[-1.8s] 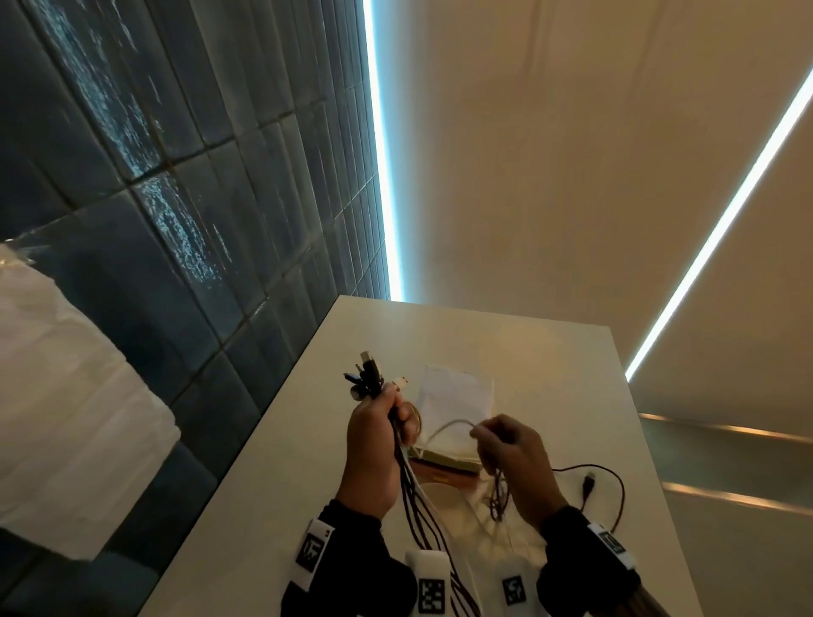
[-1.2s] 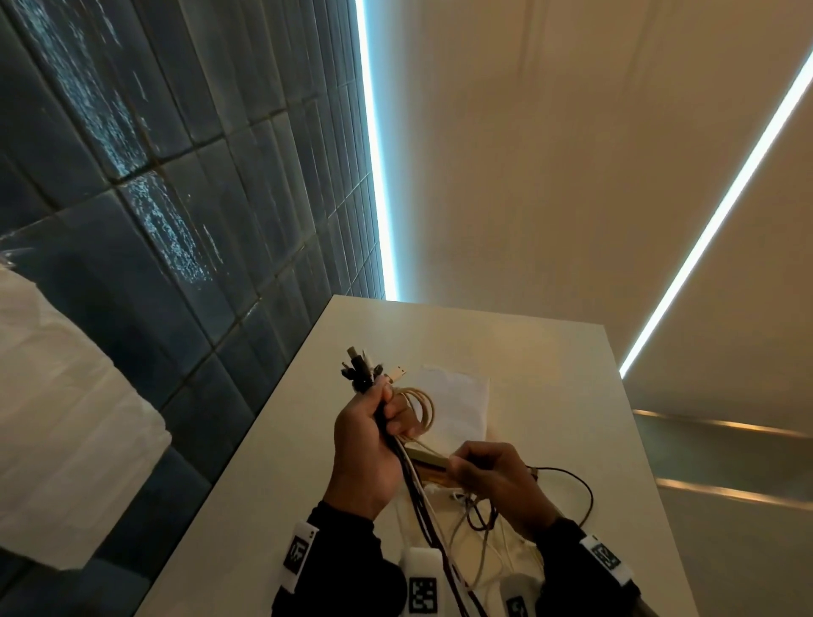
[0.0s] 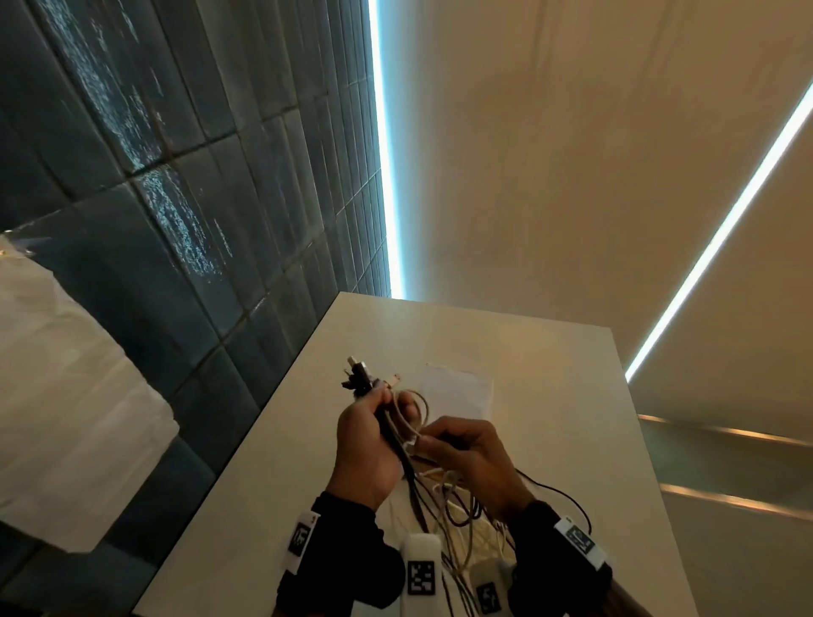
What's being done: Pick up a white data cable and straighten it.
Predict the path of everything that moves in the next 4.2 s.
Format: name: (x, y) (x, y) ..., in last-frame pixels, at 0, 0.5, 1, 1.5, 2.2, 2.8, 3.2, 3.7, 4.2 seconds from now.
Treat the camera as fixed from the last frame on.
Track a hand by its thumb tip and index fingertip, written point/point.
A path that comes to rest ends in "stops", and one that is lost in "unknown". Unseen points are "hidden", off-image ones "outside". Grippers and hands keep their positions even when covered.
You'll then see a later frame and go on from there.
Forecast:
bundle of data cables: (394, 443) (379, 436) (354, 438) (390, 447) (378, 434) (375, 444) (395, 441) (385, 434) (348, 437)
white data cable: (418, 426) (407, 416) (378, 415) (411, 422) (411, 417) (399, 424) (408, 421) (422, 417) (381, 414)
left hand: (385, 386)/(395, 390) (365, 374)/(372, 393) (339, 377)/(348, 393) (381, 388)/(397, 391) (370, 372)/(375, 393) (366, 386)/(374, 404) (389, 388)/(402, 394) (377, 378)/(376, 398) (340, 378)/(339, 397)
right hand: (420, 437)/(417, 446) (436, 454)/(438, 481) (445, 460)/(445, 474) (427, 424)/(426, 431) (436, 466)/(436, 491) (444, 446)/(446, 459) (417, 432)/(420, 442) (433, 462)/(429, 482) (433, 473)/(437, 493)

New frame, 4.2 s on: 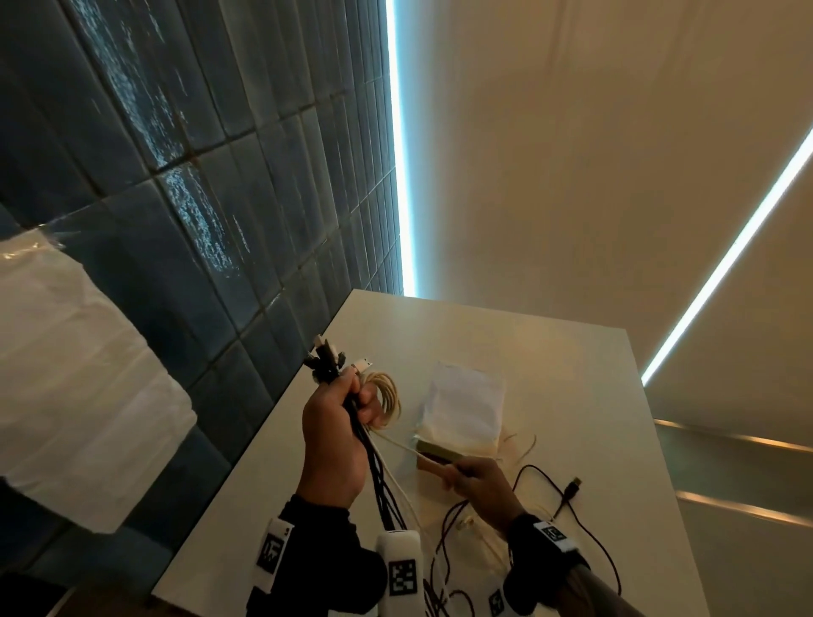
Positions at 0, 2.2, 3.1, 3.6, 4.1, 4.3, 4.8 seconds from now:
bundle of data cables: (361, 430) hidden hidden hidden hidden (450, 451) (356, 435)
white data cable: (393, 410) hidden hidden hidden hidden (483, 418) (542, 417)

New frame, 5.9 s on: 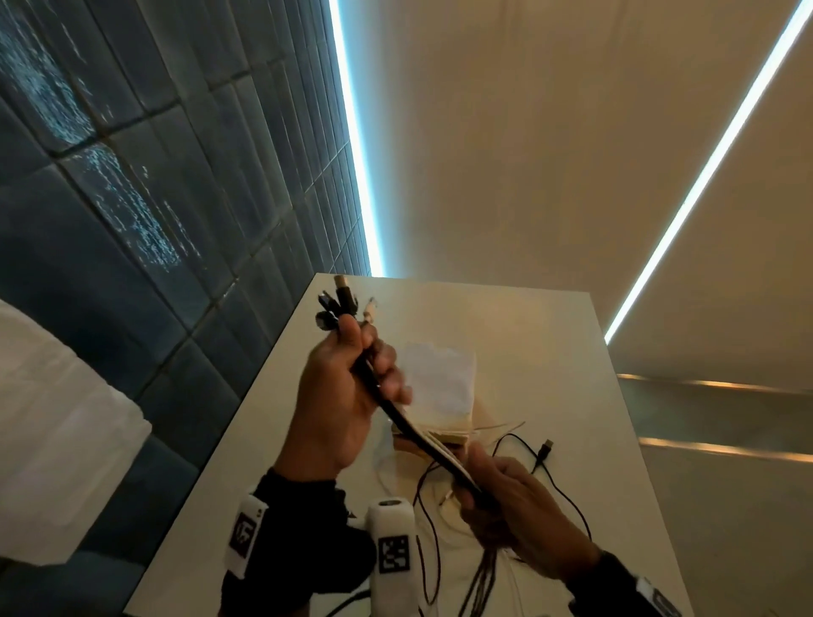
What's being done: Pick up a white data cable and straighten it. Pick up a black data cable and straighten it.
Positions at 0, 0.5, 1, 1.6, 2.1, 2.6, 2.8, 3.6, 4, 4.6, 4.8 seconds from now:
bundle of data cables: (396, 417) (381, 431) (405, 426) (403, 420) (434, 445) (432, 448) (426, 443) (371, 441) (353, 460) (367, 439) (359, 444)
white data cable: (432, 441) (426, 460) (479, 436) (465, 442) hidden hidden hidden hidden hidden hidden hidden
black data cable: (553, 483) (553, 483) (553, 483) (500, 488) (497, 440) (569, 477) (559, 462) (547, 442) (515, 432) (505, 441) (502, 438)
right hand: (473, 441)/(470, 501) (719, 597)/outside (576, 480)/(593, 497) (532, 439)/(541, 447) (475, 389)/(471, 371) (456, 398)/(446, 413) (451, 404)/(447, 436) (415, 460)/(423, 486) (411, 406)/(410, 427) (400, 429)/(407, 460) (408, 439)/(418, 467)

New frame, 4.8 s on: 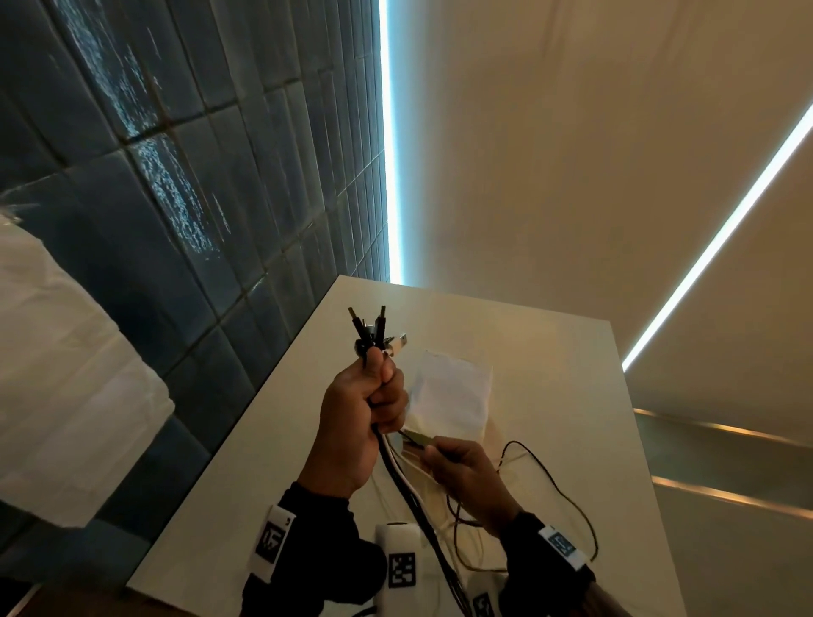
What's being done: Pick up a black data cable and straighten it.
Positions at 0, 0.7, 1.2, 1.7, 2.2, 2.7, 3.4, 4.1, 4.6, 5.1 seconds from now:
bundle of data cables: (382, 443) (362, 447) (373, 440) (369, 443) (364, 446) (363, 454) (365, 438) (351, 439) (355, 450) (359, 437)
black data cable: (527, 452) (523, 437) (515, 442) (462, 425) (457, 440) (424, 387) (403, 438) (391, 458) (397, 396) (389, 402)
left hand: (374, 349)/(384, 380) (354, 351)/(366, 379) (355, 354)/(369, 376) (357, 348)/(365, 381) (342, 349)/(355, 381) (356, 364)/(370, 381) (343, 342)/(356, 372) (333, 340)/(345, 371) (347, 362)/(364, 378) (332, 343)/(346, 370)
right hand: (423, 445)/(432, 474) (435, 448)/(434, 469) (401, 427)/(406, 452) (405, 442)/(409, 471) (417, 459)/(418, 486) (433, 407)/(430, 427) (417, 451)/(421, 483) (437, 475)/(438, 497) (414, 408)/(402, 413) (404, 445)/(403, 464)

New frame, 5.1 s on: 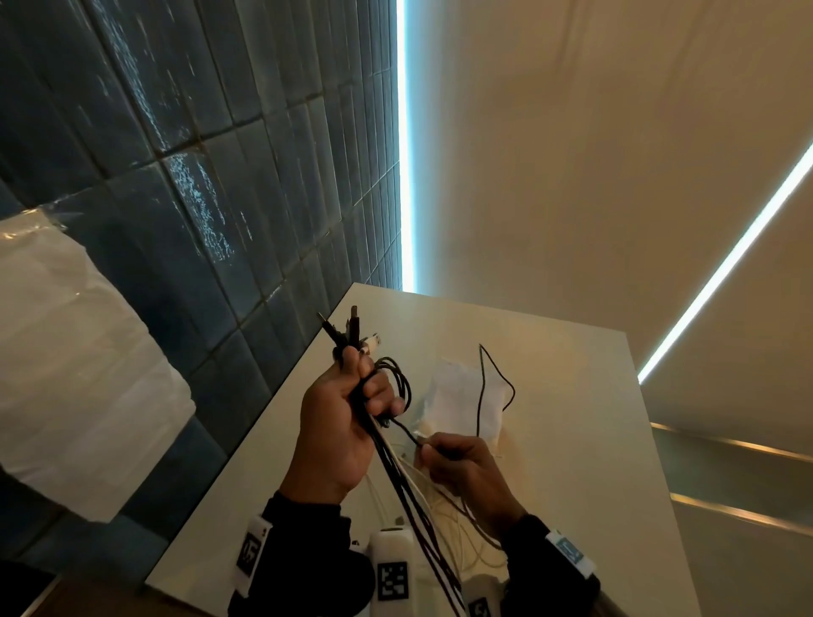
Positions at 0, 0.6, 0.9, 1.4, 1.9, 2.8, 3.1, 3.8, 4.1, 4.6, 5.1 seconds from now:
bundle of data cables: (377, 439) (360, 443) (355, 442) (377, 446) (372, 441) (368, 453) (378, 438) (371, 434) (364, 447) (399, 436) (375, 440)
black data cable: (405, 407) (388, 416) (381, 412) (396, 397) (398, 404) (400, 381) (403, 402) (402, 398) (391, 412) (425, 396) (404, 400)
left hand: (352, 347)/(365, 373) (340, 352)/(351, 381) (335, 351)/(346, 381) (362, 366)/(376, 384) (344, 349)/(358, 371) (357, 366)/(370, 386) (357, 356)/(372, 374) (354, 346)/(367, 375) (360, 358)/(371, 383) (380, 348)/(395, 375) (359, 346)/(369, 373)
right hand: (420, 450)/(418, 469) (418, 465)/(424, 491) (443, 478)/(441, 495) (414, 416)/(414, 429) (422, 460)/(424, 477) (438, 396)/(432, 407) (409, 427)/(405, 445) (443, 470)/(441, 491) (466, 436)/(460, 450) (427, 425)/(427, 445) (443, 447)/(454, 483)

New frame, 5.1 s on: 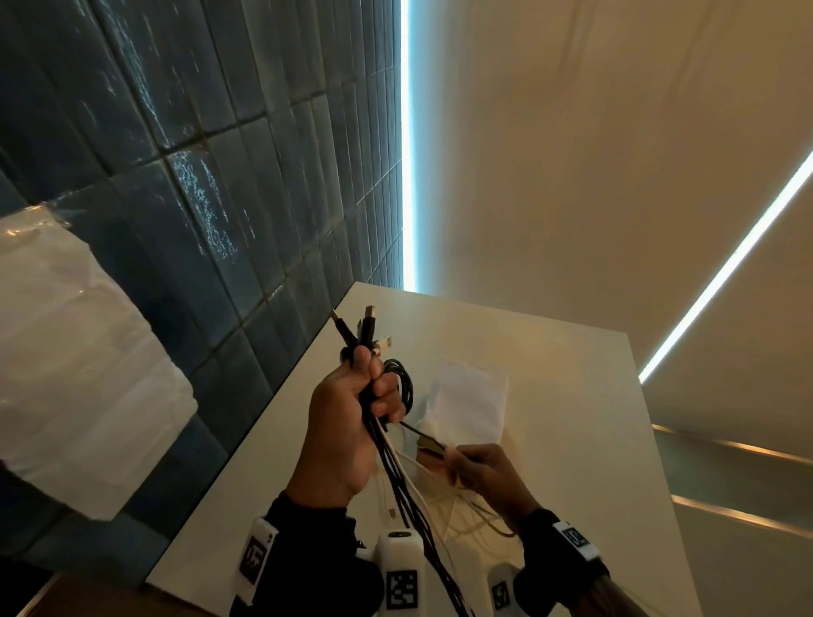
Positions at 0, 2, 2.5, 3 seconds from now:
bundle of data cables: (380, 441) hidden (402, 457) (442, 452)
black data cable: (408, 401) hidden (557, 459) (534, 543)

